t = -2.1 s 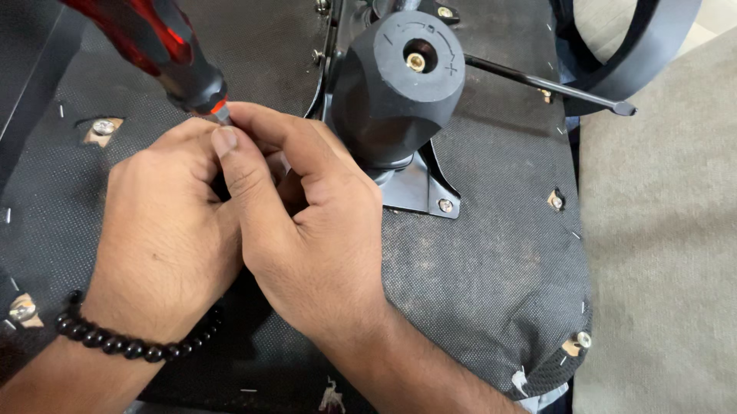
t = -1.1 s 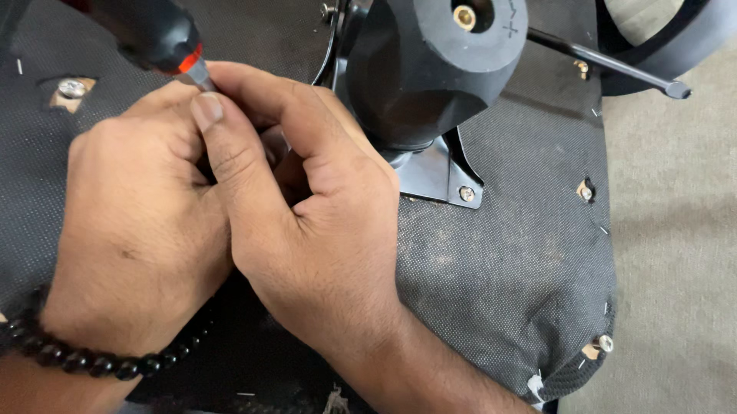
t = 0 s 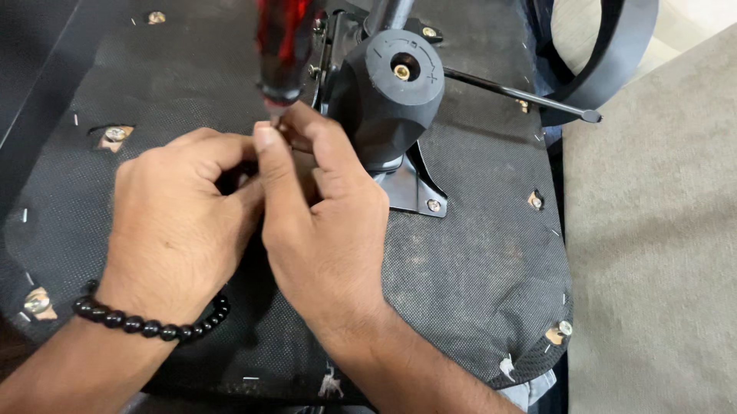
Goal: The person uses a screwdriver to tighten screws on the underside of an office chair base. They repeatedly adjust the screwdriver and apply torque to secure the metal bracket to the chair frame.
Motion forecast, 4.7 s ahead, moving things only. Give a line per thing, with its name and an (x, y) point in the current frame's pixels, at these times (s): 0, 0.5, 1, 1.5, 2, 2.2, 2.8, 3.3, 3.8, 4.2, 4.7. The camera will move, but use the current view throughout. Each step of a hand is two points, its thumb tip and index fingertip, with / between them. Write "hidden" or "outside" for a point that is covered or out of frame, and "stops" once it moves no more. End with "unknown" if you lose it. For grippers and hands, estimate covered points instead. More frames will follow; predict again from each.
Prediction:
red and black screwdriver: (282, 63) (249, 54) (208, 63) (238, 64) (251, 61) (215, 80) (232, 57) (257, 71) (293, 74) (260, 62) (253, 52)
left hand: (276, 167)/(267, 149) (281, 161)/(273, 136) (267, 162)/(248, 144) (269, 152)/(251, 118) (274, 155)/(253, 125) (259, 165)/(237, 187) (269, 159)/(270, 131) (270, 180)/(258, 174) (273, 164)/(257, 166) (270, 163)/(249, 173) (278, 161)/(268, 157)
right hand: (265, 141)/(273, 116) (254, 141)/(267, 121) (251, 156)/(250, 136) (244, 154)/(255, 120) (249, 146)/(261, 138) (232, 153)/(250, 157) (249, 142)/(254, 103) (246, 146)/(266, 160) (249, 145)/(258, 150) (242, 143)/(268, 139) (255, 141)/(255, 114)

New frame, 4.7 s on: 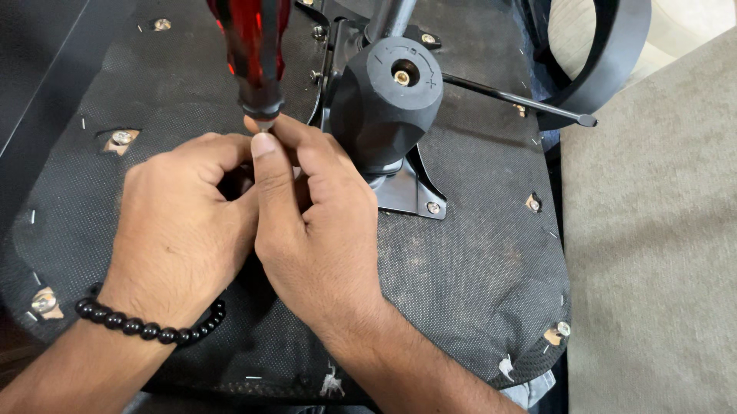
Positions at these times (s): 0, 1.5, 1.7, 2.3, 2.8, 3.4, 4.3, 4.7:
red and black screwdriver: (257, 63) (265, 69) (249, 61) (257, 60) (270, 71) (235, 87) (130, 82) (170, 82)
left hand: (280, 166)/(271, 162) (273, 167)/(262, 167) (275, 170)/(267, 158) (266, 168)/(262, 161) (275, 164)/(269, 153) (278, 168)/(263, 162) (256, 165)/(263, 163) (269, 178)/(252, 171)
right hand: (259, 147)/(259, 122) (252, 150)/(271, 148) (248, 149)/(251, 127) (239, 146)/(262, 140) (248, 144)/(253, 116) (244, 144)/(252, 148) (202, 163)/(220, 135) (223, 166)/(227, 135)

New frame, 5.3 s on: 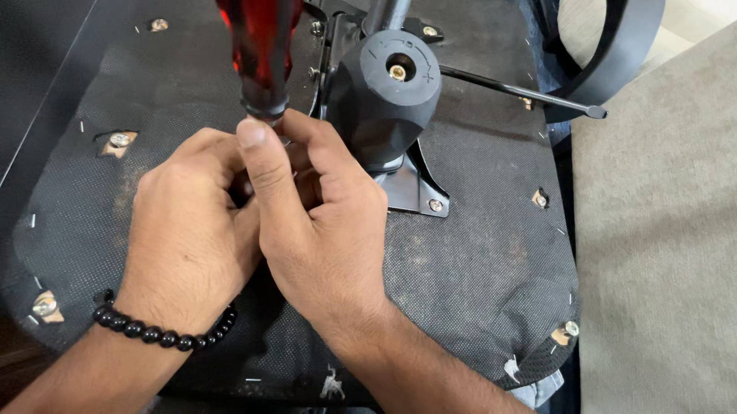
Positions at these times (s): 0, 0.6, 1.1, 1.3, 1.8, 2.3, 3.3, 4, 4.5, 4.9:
red and black screwdriver: (263, 63) (283, 61) (281, 58) (268, 56) (270, 59) (274, 61) (276, 60) (306, 77) (268, 88) (243, 67)
left hand: (287, 179)/(265, 163) (284, 179)/(271, 159) (284, 164)/(269, 142) (284, 158)/(266, 142) (277, 159)/(267, 162) (277, 158)/(267, 161) (274, 158)/(270, 160) (280, 159)/(265, 168) (277, 173)/(269, 166) (277, 176)/(269, 159)
right hand: (255, 142)/(259, 126) (262, 138)/(263, 120) (263, 137)/(265, 112) (261, 146)/(262, 117) (256, 145)/(254, 117) (256, 143)/(254, 117) (256, 146)/(255, 119) (252, 141)/(247, 127) (241, 148)/(254, 157) (242, 144)/(259, 143)

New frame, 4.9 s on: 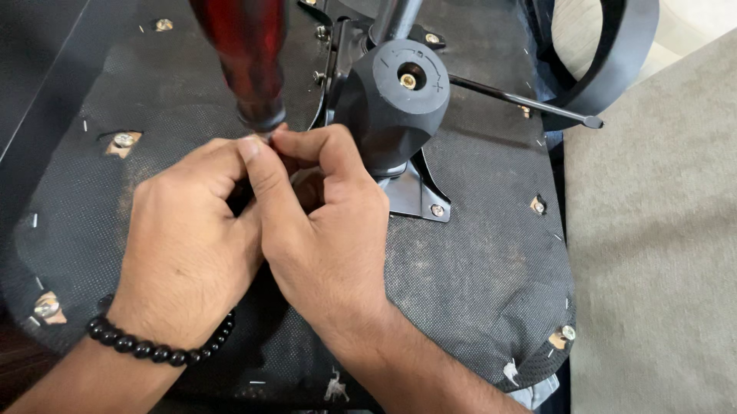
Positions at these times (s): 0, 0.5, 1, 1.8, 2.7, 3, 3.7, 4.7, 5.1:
red and black screwdriver: (253, 71) (237, 63) (259, 62) (248, 78) (266, 75) (323, 104) (251, 75) (243, 92) (227, 90)
left hand: (285, 182)/(276, 164) (278, 166)/(277, 147) (274, 167)/(280, 169) (285, 162)/(280, 150) (275, 172)/(274, 161) (286, 186)/(270, 177) (272, 172)/(258, 167) (280, 177)/(257, 181) (277, 180)/(264, 177)
right hand: (252, 150)/(267, 149) (249, 155)/(263, 140) (260, 152)/(257, 118) (258, 152)/(262, 137) (249, 157)/(260, 160) (250, 158)/(274, 173) (239, 156)/(249, 160) (241, 160)/(248, 133) (238, 161)/(252, 153)

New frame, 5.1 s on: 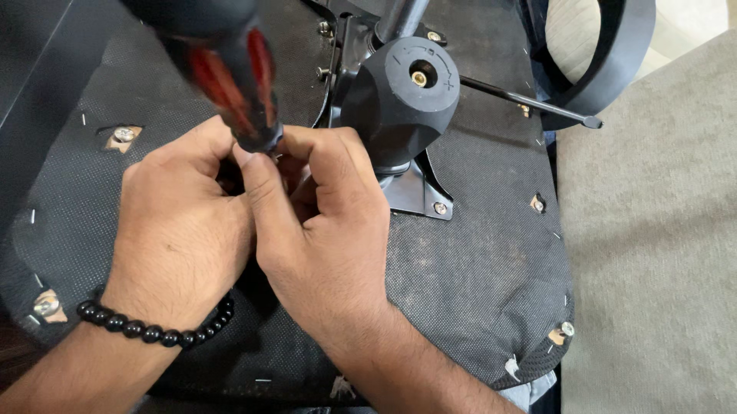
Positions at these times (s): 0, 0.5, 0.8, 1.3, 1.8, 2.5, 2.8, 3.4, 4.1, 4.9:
red and black screwdriver: (236, 86) (297, 66) (276, 60) (267, 71) (312, 52) (313, 56) (306, 76) (256, 70) (210, 69) (248, 79)
left hand: (283, 177)/(270, 174) (284, 163)/(291, 151) (275, 162)/(271, 167) (282, 179)/(265, 157) (276, 173)/(278, 166) (269, 172)/(275, 164) (276, 170)/(254, 175) (291, 147)/(261, 160) (289, 155)/(262, 156) (299, 152)/(281, 147)
right hand: (248, 157)/(262, 149) (264, 152)/(290, 120) (256, 152)/(279, 161) (248, 169)/(254, 144) (266, 166)/(287, 144) (267, 158)/(286, 143) (256, 159)/(266, 167) (272, 140)/(296, 140) (251, 160)/(282, 134) (265, 156)/(274, 141)

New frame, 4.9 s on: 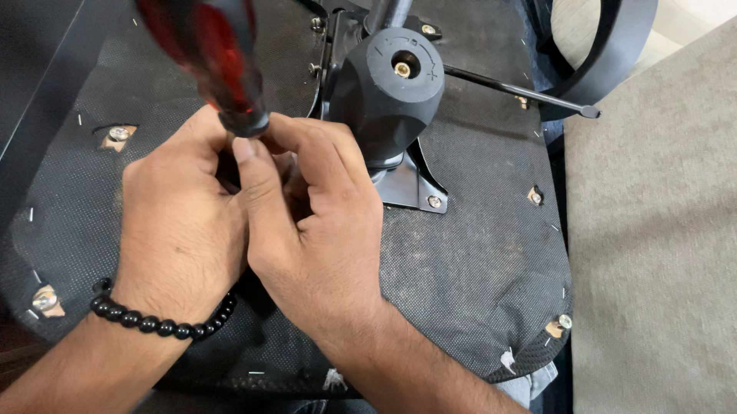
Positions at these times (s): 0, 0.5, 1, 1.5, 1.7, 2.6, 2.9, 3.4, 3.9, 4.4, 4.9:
red and black screwdriver: (227, 78) (281, 66) (263, 72) (270, 72) (299, 66) (261, 78) (224, 72) (257, 75) (248, 59) (202, 80) (213, 77)
left hand: (284, 151)/(267, 146) (293, 156)/(257, 171) (287, 156)/(247, 178) (286, 154)/(250, 172) (284, 151)/(251, 170) (283, 160)/(259, 168) (282, 152)/(266, 150) (273, 163)/(271, 156) (279, 155)/(277, 146) (274, 173)/(271, 175) (273, 171)/(272, 160)
right hand: (243, 155)/(254, 140) (267, 139)/(269, 117) (258, 152)/(273, 152) (259, 139)/(263, 113) (263, 148)/(288, 117) (254, 151)/(268, 141) (253, 156)/(249, 123) (259, 153)/(277, 151) (269, 147)/(267, 118) (240, 160)/(253, 137) (237, 160)/(254, 138)

